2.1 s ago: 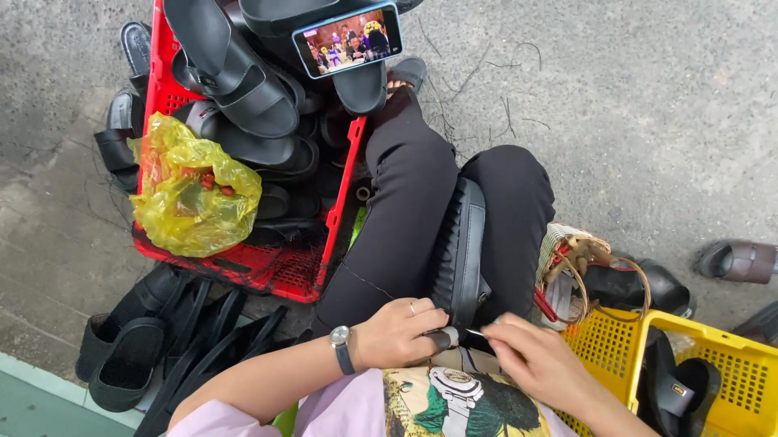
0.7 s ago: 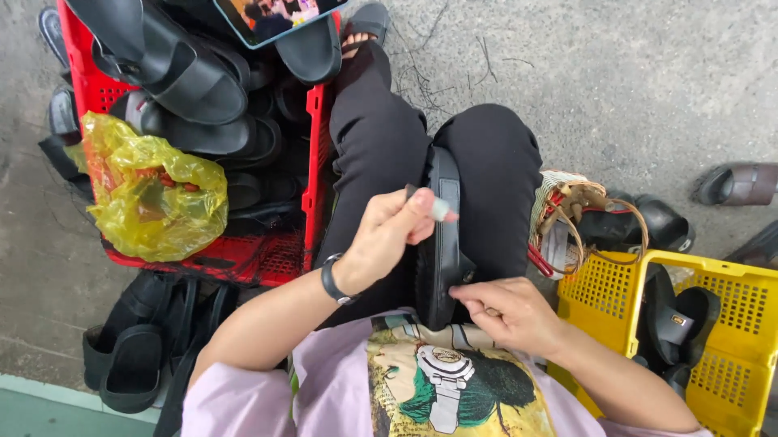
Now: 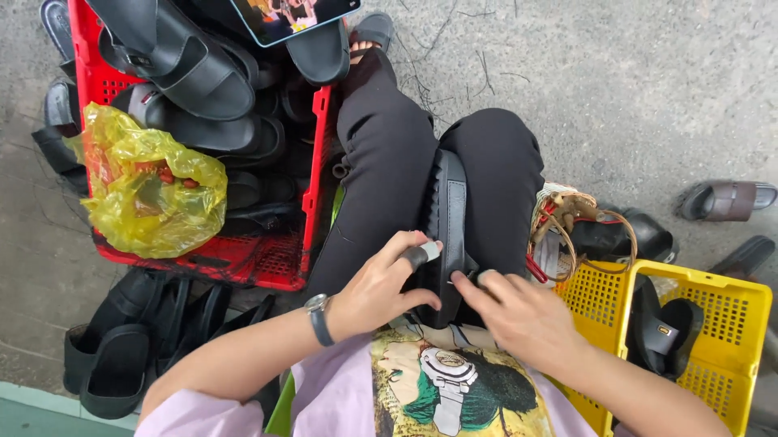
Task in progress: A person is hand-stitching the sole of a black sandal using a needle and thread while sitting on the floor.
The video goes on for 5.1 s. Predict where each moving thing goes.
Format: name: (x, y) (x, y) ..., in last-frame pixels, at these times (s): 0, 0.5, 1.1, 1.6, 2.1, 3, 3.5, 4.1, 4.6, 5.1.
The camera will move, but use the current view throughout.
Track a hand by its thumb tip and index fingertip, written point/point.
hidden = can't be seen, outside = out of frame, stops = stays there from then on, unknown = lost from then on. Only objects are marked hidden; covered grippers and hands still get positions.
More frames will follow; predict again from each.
metal stitching needle (awl): (462, 280) (461, 281) (468, 291) (498, 285) (486, 282) (465, 277) (466, 277) (484, 298) (633, 216) (570, 261)
thin black thread: hidden hidden (368, 266) (476, 281) hidden hidden (417, 318) (365, 262) (517, 264) (491, 213)
left hand: (437, 303)/(438, 247) (424, 300)/(430, 279) (444, 318)/(449, 309) (434, 294)/(426, 296) (427, 184)/(434, 204) (434, 314)/(422, 301) (429, 297)/(423, 264) (446, 295)/(444, 287) (442, 302)/(418, 287) (431, 268)/(432, 290)
right hand: (485, 298)/(458, 270) (469, 299)/(465, 275) (495, 311)/(482, 295) (524, 307)/(517, 256) (479, 307)/(468, 285) (471, 294)/(467, 269) (472, 295)/(461, 271) (520, 308)/(489, 290) (632, 249)/(634, 233) (496, 294)/(481, 278)

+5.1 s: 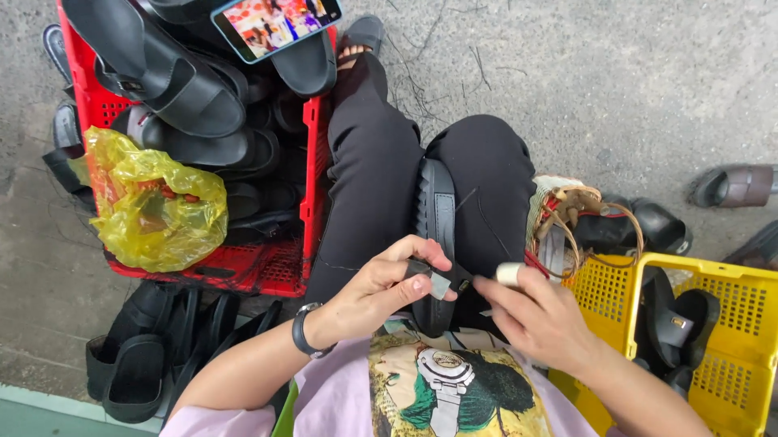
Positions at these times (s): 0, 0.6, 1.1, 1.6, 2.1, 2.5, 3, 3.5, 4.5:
black sandal with ridged sole: (436, 240) (444, 237) (441, 247) (438, 251) (434, 258) (427, 256) (441, 255) (455, 255) (451, 248)
metal stitching needle (awl): (569, 265) (495, 320) (471, 294) (459, 284) (457, 290) (448, 289) (482, 317) hidden hidden
thin black thread: (484, 221) (473, 271) (395, 245) (349, 252) (407, 334) (404, 333) (365, 272) (367, 271) hidden
left hand: (422, 280)/(425, 301) (424, 245)/(435, 268) (364, 220)/(363, 197) (433, 305)/(430, 239) (435, 312)/(419, 272) (418, 299)/(417, 273) (446, 311)/(441, 311) (449, 316)/(435, 315) (430, 217)/(445, 231)
right hand: (494, 302)/(477, 286) (487, 326)/(477, 312) (491, 303)/(470, 274) (488, 300)/(457, 274) (468, 307)/(464, 288) (457, 305)/(452, 283) (516, 326)/(492, 305) (580, 289)/(576, 272) (485, 304)/(472, 297)

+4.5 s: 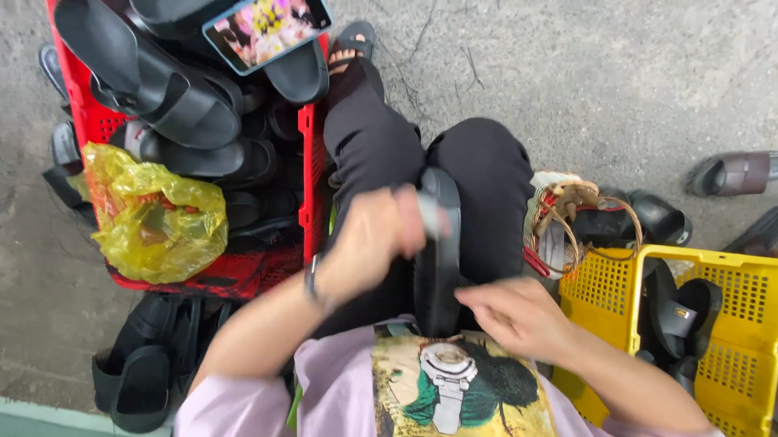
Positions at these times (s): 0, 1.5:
left hand: (416, 223)/(432, 235) (426, 312)/(408, 302)
right hand: (478, 307)/(464, 300) (463, 300)/(463, 279)

